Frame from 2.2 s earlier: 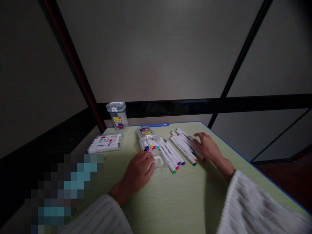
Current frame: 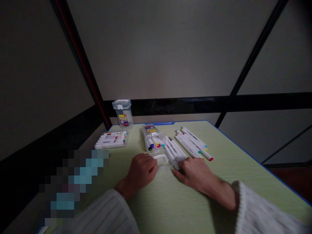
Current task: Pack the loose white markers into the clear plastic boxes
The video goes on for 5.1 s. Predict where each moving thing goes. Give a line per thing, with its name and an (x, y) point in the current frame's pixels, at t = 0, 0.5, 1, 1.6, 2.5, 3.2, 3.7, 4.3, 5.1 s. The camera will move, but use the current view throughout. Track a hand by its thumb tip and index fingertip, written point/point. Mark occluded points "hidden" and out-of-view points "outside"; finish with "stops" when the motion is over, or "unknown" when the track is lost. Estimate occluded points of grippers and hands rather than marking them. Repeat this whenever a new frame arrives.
white marker with green ends: (172, 159) (172, 159) (172, 159) (172, 159) (173, 155) (173, 150) (171, 146) (164, 147) (156, 152)
left hand: (155, 160)/(152, 173) (155, 161)/(152, 173) (157, 160)/(159, 160) (157, 160)/(159, 162) (158, 160)/(160, 164) (158, 160)/(160, 163) (157, 158)/(160, 158) (163, 153)/(159, 143) (160, 149)/(160, 153)
right hand: (175, 170)/(184, 173) (176, 168)/(183, 173) (177, 168)/(184, 173) (176, 168)/(183, 171) (178, 166)/(184, 173) (178, 162)/(184, 170) (177, 161)/(184, 170) (175, 164)/(181, 171) (172, 165)/(173, 170)

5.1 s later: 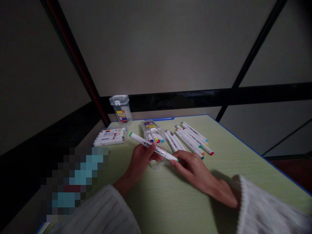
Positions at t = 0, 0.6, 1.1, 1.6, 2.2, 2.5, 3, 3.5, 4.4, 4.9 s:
right hand: (171, 161)/(173, 166) (171, 161)/(173, 166) (170, 162)/(172, 166) (165, 167)/(172, 168) (167, 165)/(172, 168) (167, 165)/(172, 169) (167, 164)/(172, 169) (167, 164)/(171, 169) (168, 162)/(173, 170) (169, 162)/(176, 174)

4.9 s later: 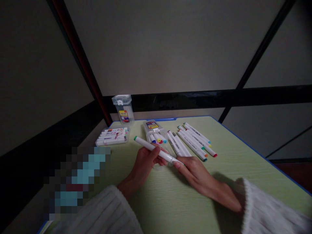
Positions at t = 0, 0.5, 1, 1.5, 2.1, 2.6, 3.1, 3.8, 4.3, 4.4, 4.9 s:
white marker with green ends: (158, 152) (159, 153) (161, 157) (160, 157) (160, 157) (162, 153) (164, 156) (169, 159) (178, 161) (178, 162) (180, 163)
left hand: (162, 147)/(164, 153) (165, 149)/(166, 154) (167, 152)/(166, 158) (167, 152)/(165, 160) (168, 154)/(166, 160) (169, 157)/(170, 157) (169, 156)/(170, 162) (173, 159)/(174, 166) (180, 169)/(178, 173) (181, 170)/(178, 174) (183, 171)/(180, 177)
right hand: (173, 163)/(179, 175) (172, 163)/(171, 168) (169, 167)/(170, 173) (169, 170)/(166, 174) (169, 168)/(169, 173) (170, 166)/(167, 173) (170, 168)/(170, 178) (180, 152)/(175, 158) (190, 146)/(176, 155) (191, 146)/(177, 156) (193, 146)/(180, 157)

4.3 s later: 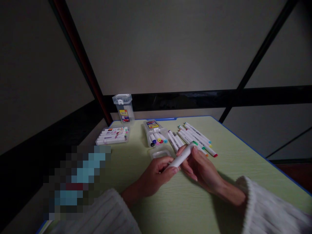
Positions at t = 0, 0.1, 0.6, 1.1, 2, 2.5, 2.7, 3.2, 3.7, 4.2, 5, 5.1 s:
white marker with green ends: (178, 161) (179, 161) (180, 163) (182, 163) (183, 167) (184, 168) (182, 168) (177, 160) (174, 159) (180, 167) (172, 169) (171, 166)
left hand: (181, 169)/(178, 173) (182, 170)/(179, 174) (184, 171)/(181, 177) (184, 171)/(181, 177) (181, 176)/(178, 180) (182, 177)/(180, 181) (179, 176)/(179, 175) (172, 165)/(171, 159) (170, 162)/(167, 159) (172, 166)/(171, 159) (164, 159)/(171, 150) (164, 158)/(171, 148)
right hand: (191, 146)/(177, 155) (192, 146)/(178, 156) (194, 145)/(181, 157) (195, 145)/(181, 158) (203, 147)/(183, 162) (204, 148)/(184, 163) (202, 152)/(182, 166) (204, 149)/(177, 159) (199, 149)/(175, 157) (202, 174)/(175, 166) (190, 202)/(170, 171) (191, 207)/(171, 170)

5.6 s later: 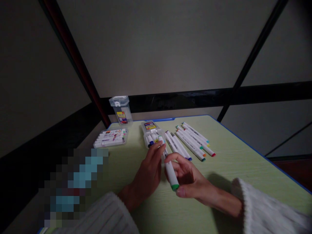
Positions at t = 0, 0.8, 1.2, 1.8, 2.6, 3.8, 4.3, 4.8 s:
white marker with green ends: (167, 162) (166, 154) (166, 149) (165, 146) (165, 144) (162, 142) (162, 142) (160, 139)
left hand: (161, 160)/(168, 147) (161, 162)/(164, 142) (163, 162)/(165, 142) (163, 166)/(170, 147) (160, 164)/(168, 147) (167, 171)/(169, 149) (167, 171)/(168, 148) (165, 168)/(164, 145)
right hand: (177, 198)/(168, 166) (176, 173)/(163, 154) (175, 161)/(165, 149) (174, 157)/(168, 148) (180, 149)/(169, 144) (181, 147)/(168, 142) (181, 147)/(168, 142) (180, 146)/(170, 145)

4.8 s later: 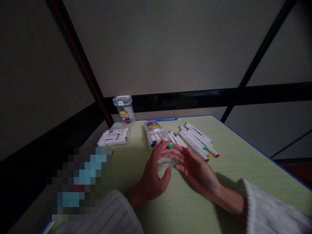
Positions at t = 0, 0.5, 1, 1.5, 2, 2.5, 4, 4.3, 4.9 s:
white marker with green ends: (164, 138) (163, 138) (162, 137) (160, 135) stops
left hand: (169, 167)/(169, 144) (167, 167)/(169, 144) (167, 164)/(166, 141) (166, 162)/(165, 140) (165, 160)/(164, 139) (164, 158)/(162, 138) (159, 159)/(153, 137) stops
right hand: (185, 146)/(174, 145) (183, 147)/(172, 145) (182, 147)/(171, 145) (181, 147)/(174, 144) (183, 145)/(176, 145) (183, 145)/(179, 144) (192, 143)/(194, 149) (192, 147)/(194, 152) (203, 143)/(204, 145)

